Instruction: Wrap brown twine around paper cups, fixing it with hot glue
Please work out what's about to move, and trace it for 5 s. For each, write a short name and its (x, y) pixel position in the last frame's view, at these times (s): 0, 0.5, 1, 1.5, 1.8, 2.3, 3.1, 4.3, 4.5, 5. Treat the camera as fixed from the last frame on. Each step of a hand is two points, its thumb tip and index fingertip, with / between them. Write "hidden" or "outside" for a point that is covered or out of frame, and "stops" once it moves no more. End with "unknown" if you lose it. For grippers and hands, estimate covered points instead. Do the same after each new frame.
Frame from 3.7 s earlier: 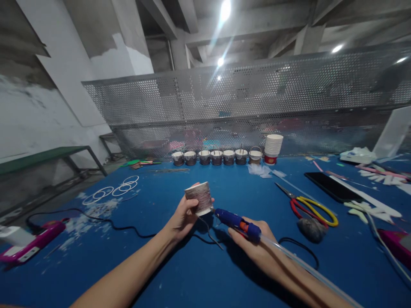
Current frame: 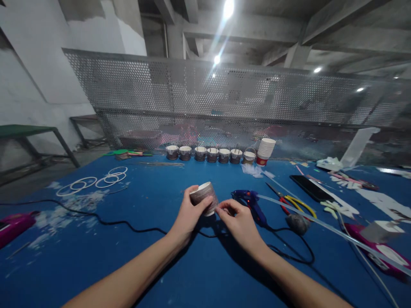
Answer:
left hand: (211, 196)/(199, 188) (212, 196)/(201, 188) (211, 196)/(203, 188) (212, 197)/(204, 185) (212, 200)/(204, 184) (214, 203)/(207, 187) (212, 203)/(205, 185) stops

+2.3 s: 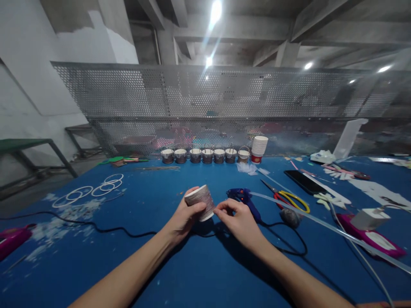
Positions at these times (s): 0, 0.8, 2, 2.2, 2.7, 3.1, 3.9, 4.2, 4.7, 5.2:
left hand: (205, 204)/(200, 189) (204, 204)/(199, 187) (206, 205)/(200, 188) (206, 205)/(199, 187) (204, 205)/(199, 185) (202, 202)/(193, 182) (209, 201)/(195, 196) (207, 200)/(201, 195) (203, 200)/(202, 193) (204, 198)/(197, 188)
right hand: (216, 210)/(215, 217) (217, 209)/(216, 215) (216, 209)/(216, 216) (216, 209)/(216, 216) (217, 206)/(216, 215) (224, 223)/(219, 229) (224, 215)/(221, 215) (229, 215)/(233, 223) (241, 200)/(244, 197) (240, 201)/(239, 199)

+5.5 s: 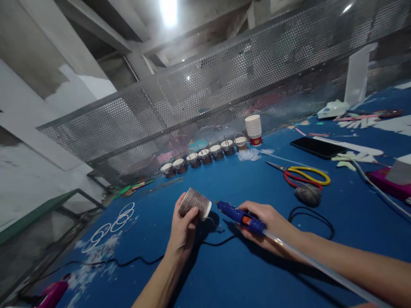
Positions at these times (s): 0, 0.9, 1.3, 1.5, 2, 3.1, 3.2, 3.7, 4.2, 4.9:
blue hot glue gun: (241, 218) (239, 230) (238, 231) (237, 236) (240, 228) (242, 223) (242, 224) (242, 225) (241, 226) (240, 228)
right hand: (242, 229)/(237, 221) (243, 239)/(240, 237) (242, 239)/(241, 239) (242, 242)/(241, 242) (241, 236)/(243, 234) (238, 230)/(246, 232) (238, 233)/(244, 234) (235, 232)/(247, 237) (235, 235)/(247, 237) (236, 236)/(245, 239)

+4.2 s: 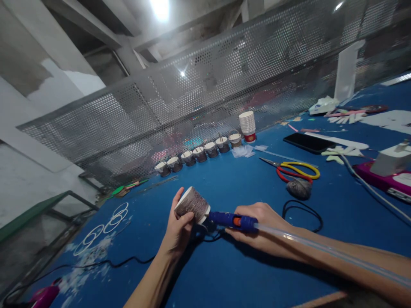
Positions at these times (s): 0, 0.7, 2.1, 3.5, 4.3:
blue hot glue gun: (234, 222) (233, 224) (240, 188) (232, 201) (232, 201)
left hand: (194, 210)/(183, 189) (196, 207)/(181, 190) (191, 206)/(183, 191) (191, 206)/(183, 202) (198, 208)/(189, 208)
right hand: (228, 231)/(240, 232) (229, 232)/(238, 234) (233, 195)/(236, 204) (200, 220)/(205, 209) (200, 218)/(205, 223)

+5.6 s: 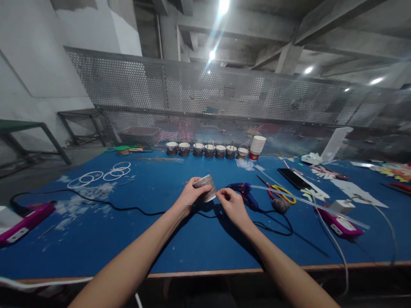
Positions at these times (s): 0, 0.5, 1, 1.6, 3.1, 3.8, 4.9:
twine-wrapped paper cup: (205, 188) (206, 188) (206, 187) (206, 187) (208, 193) (199, 179) (203, 182)
left hand: (213, 187)/(204, 183) (212, 187)/(204, 182) (210, 188)/(204, 176) (209, 190)/(204, 173) (205, 205)/(199, 186) (204, 181)/(190, 166) (208, 185)/(197, 172)
right hand: (218, 194)/(217, 198) (218, 193)/(218, 198) (218, 193)/(218, 198) (217, 194)/(219, 200) (211, 194)/(214, 184) (212, 192)/(212, 189) (215, 190)/(215, 195)

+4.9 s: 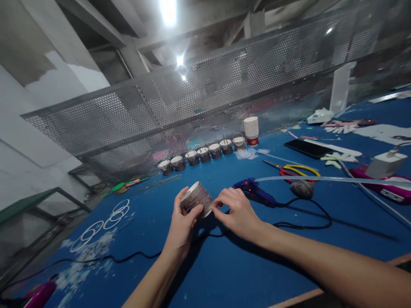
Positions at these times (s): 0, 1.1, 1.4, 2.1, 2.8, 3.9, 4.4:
blue hot glue gun: (251, 189) (251, 189) (251, 189) (251, 189) (242, 196) (236, 222) (239, 218)
left hand: (202, 203)/(187, 189) (201, 216)/(185, 191) (203, 215)/(182, 191) (198, 211)/(180, 189) (202, 212)/(181, 189) stops
right hand: (214, 205)/(215, 211) (212, 215)/(215, 213) (212, 219)/(214, 224) (263, 200)/(272, 197) (238, 203)/(240, 203) (235, 229)/(236, 228) (237, 225)/(240, 226)

